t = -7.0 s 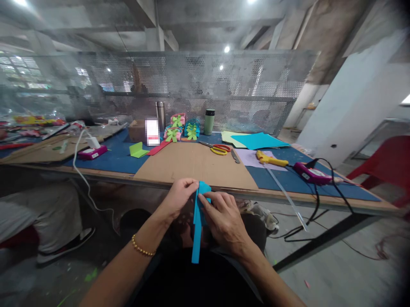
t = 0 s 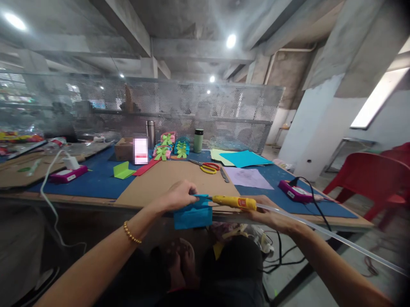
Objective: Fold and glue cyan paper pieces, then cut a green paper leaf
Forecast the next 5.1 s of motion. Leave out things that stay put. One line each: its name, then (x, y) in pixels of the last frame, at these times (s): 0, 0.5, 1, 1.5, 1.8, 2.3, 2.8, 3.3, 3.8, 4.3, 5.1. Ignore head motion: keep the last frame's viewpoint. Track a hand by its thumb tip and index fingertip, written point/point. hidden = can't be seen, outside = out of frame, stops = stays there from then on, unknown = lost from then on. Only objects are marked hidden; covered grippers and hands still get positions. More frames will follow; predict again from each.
cyan folded paper box: (193, 214) (198, 226) stops
yellow hot glue gun: (237, 203) (242, 217) (235, 217) (233, 216) stops
left hand: (197, 200)/(196, 201) (201, 209)/(200, 211) stops
right hand: (241, 212)/(236, 213) (249, 227)/(242, 226) (245, 228)/(240, 228) (242, 227)/(236, 225) (242, 226)/(238, 227) (245, 227)/(245, 229) (244, 225)/(243, 228) (243, 226)/(240, 228) (241, 223)/(241, 227) stops

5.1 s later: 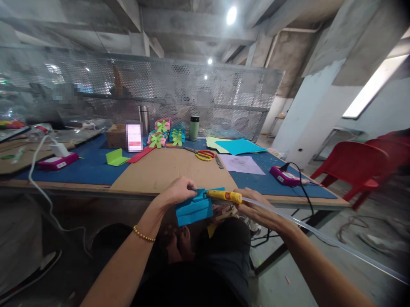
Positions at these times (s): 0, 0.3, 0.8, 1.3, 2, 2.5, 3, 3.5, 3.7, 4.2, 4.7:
cyan folded paper box: (194, 210) (194, 210) (194, 210) (194, 210) (194, 210) (195, 210) (189, 211) (189, 211) (189, 211) (188, 210) (183, 212)
yellow hot glue gun: (226, 196) (226, 195) (226, 195) (226, 195) (225, 195) (235, 193) (270, 165) (251, 165) (247, 164) stops
right hand: (234, 203)/(236, 207) (233, 203)/(236, 206) (233, 203)/(234, 205) (234, 202)/(234, 205) (232, 202)/(234, 206) (242, 202)/(236, 204) (273, 173)/(263, 172) (252, 169)/(252, 166) (252, 169)/(249, 165) (238, 180)/(231, 181) (212, 199)/(207, 199)

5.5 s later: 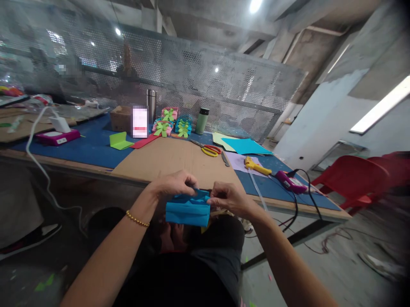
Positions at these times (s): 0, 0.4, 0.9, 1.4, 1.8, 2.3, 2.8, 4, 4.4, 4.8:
cyan folded paper box: (188, 210) (188, 210) (188, 210) (188, 210) (188, 209) (187, 209) (185, 189) (177, 169) (180, 169) (181, 170)
left hand: (195, 196)/(195, 197) (195, 196)/(194, 197) (194, 196)/(194, 197) (194, 197)/(194, 198) (194, 197)/(194, 197) (194, 197)/(192, 197) (193, 180)/(191, 179) (185, 165)/(181, 163) stops
right hand: (206, 202)/(213, 202) (203, 202)/(213, 201) (202, 201)/(212, 200) (203, 200)/(211, 200) (204, 199)/(210, 199) (206, 200)/(209, 199) (205, 183)/(206, 182) (193, 165)/(195, 165) stops

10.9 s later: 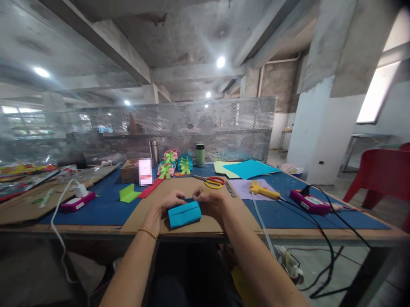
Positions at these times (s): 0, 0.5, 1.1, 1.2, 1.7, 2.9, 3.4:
cyan folded paper box: (184, 214) (185, 213) (186, 213) (186, 213) (187, 214) (183, 201) (184, 202)
left hand: (188, 206)/(187, 205) (188, 206)/(187, 205) (189, 206)/(188, 205) (189, 206)/(188, 205) (190, 206)/(187, 206) (182, 192)/(183, 186) (181, 192)/(181, 187)
right hand: (196, 202)/(198, 202) (197, 203)/(198, 202) (197, 202)/(199, 202) (197, 203)/(198, 202) (198, 204)/(200, 202) (194, 193)/(200, 192) (194, 193)/(198, 193)

